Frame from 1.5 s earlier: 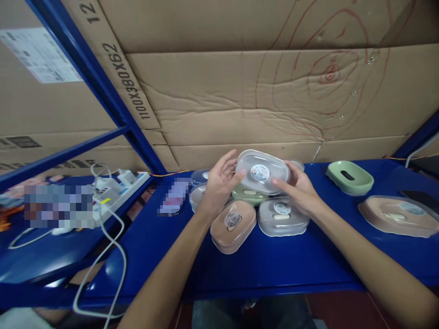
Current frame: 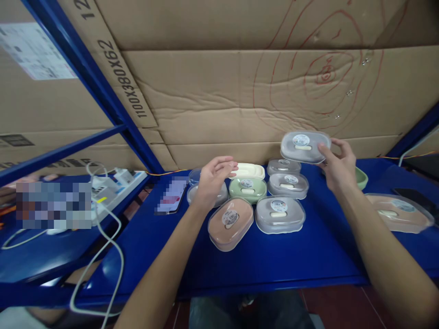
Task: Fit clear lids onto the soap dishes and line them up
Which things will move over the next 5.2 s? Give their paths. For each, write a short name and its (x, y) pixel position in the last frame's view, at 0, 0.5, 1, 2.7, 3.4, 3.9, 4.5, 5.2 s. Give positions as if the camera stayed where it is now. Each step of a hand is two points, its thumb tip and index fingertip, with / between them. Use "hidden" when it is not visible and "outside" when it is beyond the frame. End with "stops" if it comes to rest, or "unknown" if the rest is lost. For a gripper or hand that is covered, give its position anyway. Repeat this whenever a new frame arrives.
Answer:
grey soap dish with clear lid: (305, 147) (330, 165) (317, 172) (320, 175) stops
green soap dish: (361, 177) (361, 177) (361, 177) (351, 169) (252, 157) (233, 168) (235, 169) (228, 156)
left hand: (235, 162)/(234, 160) (232, 163)/(231, 164) (230, 168)/(228, 168) (211, 176)/(206, 174) (212, 177)/(207, 174) (212, 177)/(206, 174) (212, 177)/(207, 175) (211, 155)/(215, 155)
right hand: (316, 144)/(327, 142) (341, 149)/(346, 150) (329, 162)/(331, 168) (339, 171)/(353, 167) (259, 163)/(261, 158) (247, 175)/(244, 167) (256, 179)/(245, 167) (253, 172)/(245, 153)

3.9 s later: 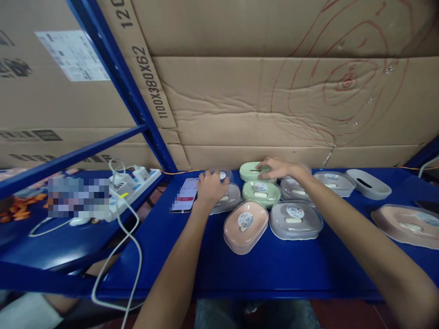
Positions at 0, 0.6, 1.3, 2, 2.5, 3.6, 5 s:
green soap dish: (255, 171) (256, 172) (261, 159) (274, 179) (324, 159) (312, 162) (285, 175)
cream drain tray: hidden hidden (258, 170) (268, 177) (288, 160) (283, 165) (271, 172)
clear lid with sticker: (222, 175) (222, 175) (222, 175) (222, 175) (222, 174) (248, 159) (269, 175)
left hand: (225, 178)/(219, 175) (226, 178)/(220, 176) (229, 157)/(231, 157) (262, 171)/(259, 166) (226, 167)/(210, 165) (261, 160)/(249, 143) (288, 181)/(271, 154)
right hand: (260, 178)/(256, 170) (268, 183)/(257, 170) (269, 176)/(262, 157) (279, 181)/(279, 175) (300, 165)/(301, 163) (294, 166)/(296, 166) (289, 173)/(281, 173)

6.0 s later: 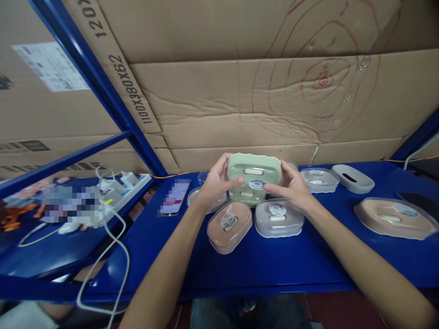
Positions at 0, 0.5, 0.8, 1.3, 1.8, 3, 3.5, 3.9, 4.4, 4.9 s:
green soap dish: (254, 175) (256, 175) (257, 172) (258, 169) (273, 158) (285, 176) (282, 177) stops
grey soap dish: (353, 178) (353, 178) (353, 178) (353, 178) (353, 178) (353, 178) (354, 171) (354, 168) (236, 169) (205, 163)
cream drain tray: (254, 171) (257, 171) (256, 170) (256, 168) (273, 158) (286, 178) stops
clear lid with sticker: (254, 182) (257, 182) (260, 174) (261, 169) (275, 154) (287, 172) (283, 174) stops
left hand: (247, 180)/(241, 162) (248, 185)/(241, 164) (250, 181)/(248, 161) (248, 171)/(247, 162) (231, 160)/(227, 157) (242, 177)/(242, 175) (214, 173)/(213, 173) (215, 176)/(215, 179) (220, 154)/(231, 162) (202, 160)/(202, 158)
right hand: (261, 188)/(264, 165) (265, 188)/(269, 168) (270, 173)/(269, 163) (270, 170)/(268, 164) (290, 152)/(291, 156) (301, 161)/(307, 173) unknown

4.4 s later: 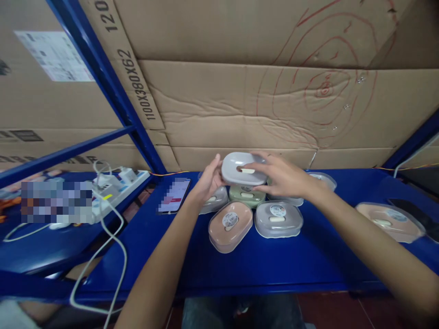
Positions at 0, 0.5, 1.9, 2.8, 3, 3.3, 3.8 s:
grey soap dish: (244, 169) (209, 162) (202, 158) (219, 164) (237, 158) (266, 161) (277, 161)
cream drain tray: (249, 176) (248, 176) (251, 146) (230, 164) (250, 156) (273, 161) (271, 165)
clear lid with sticker: (211, 176) (211, 176) (211, 176) (211, 176) (211, 176) (214, 175) (213, 166)
left hand: (224, 155)/(234, 163) (205, 160)/(204, 157) (195, 156)/(197, 152) (222, 155)/(222, 154) (207, 149)/(215, 155) (224, 175)/(210, 170) (226, 171)/(209, 167)
right hand: (254, 190)/(241, 170) (265, 180)/(259, 174) (257, 163)/(258, 137) (232, 162)/(234, 157) (256, 156)/(259, 150) (281, 162)/(283, 155) (280, 164)/(281, 159)

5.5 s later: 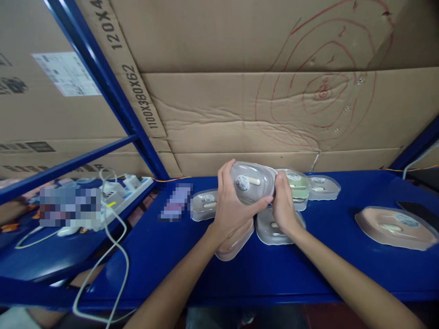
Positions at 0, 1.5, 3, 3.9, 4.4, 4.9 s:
green soap dish: (296, 184) (296, 184) (284, 181) (248, 179) (257, 183) (257, 183)
grey soap dish: (255, 182) (253, 177) (227, 176) (222, 179) stops
cream drain tray: (298, 186) hidden (285, 184) (268, 185) (257, 185) (257, 185)
cream drain tray: (254, 181) (252, 174) (227, 178) (223, 181) stops
clear lid with sticker: (296, 179) (296, 179) (286, 177) (249, 176) (259, 180) (259, 180)
clear lid with sticker: (250, 182) (253, 181) (228, 173) (222, 176) stops
pink soap dish with clear lid: (235, 240) (235, 240) (235, 240) (235, 240) (232, 238) (242, 228)
left hand: (270, 197)/(236, 160) (240, 178)/(236, 162) (223, 168)/(219, 169) (222, 176)/(214, 176) (253, 226)/(249, 196) (242, 246)/(254, 214)
right hand: (280, 174)/(266, 179) (259, 187)/(263, 166) (282, 191)/(282, 170) (253, 175)/(250, 168) (285, 190)/(279, 184) (279, 241)/(267, 214)

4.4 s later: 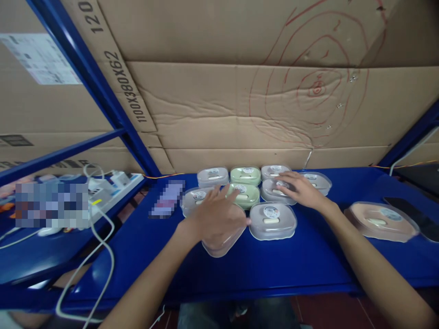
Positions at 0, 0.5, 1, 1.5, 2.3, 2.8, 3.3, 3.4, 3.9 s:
pink soap dish with clear lid: (224, 235) (233, 224) (243, 215) (240, 214) (241, 215) (245, 214) (256, 214) (259, 214) (267, 215)
grey soap dish with clear lid: (272, 220) (274, 221) (282, 214) (287, 215) (287, 215) (287, 215) (301, 216) (303, 215) (312, 215)
pink soap dish with clear lid: (381, 221) (381, 221) (381, 221) (372, 219) (324, 206) (327, 205) (334, 203) (336, 203) (342, 201)
grey soap dish with clear lid: (197, 201) (197, 201) (197, 201) (201, 204) (202, 205) (208, 204) (216, 205) (218, 205) (224, 204)
left hand: (246, 222)/(242, 192) (234, 243)/(246, 210) (242, 232)/(253, 205) (231, 231)/(226, 200) (235, 232)/(226, 197) (242, 231)/(232, 196) (254, 233)/(244, 198) (256, 233)/(246, 198) (267, 239)/(255, 197)
right hand: (278, 187)/(272, 181) (271, 236)/(260, 210) (278, 227)/(270, 204) (353, 222)/(361, 202) (311, 212)/(314, 190) (312, 212)/(316, 192) (321, 207)/(324, 192) (323, 205)/(326, 192) (332, 202)/(331, 190)

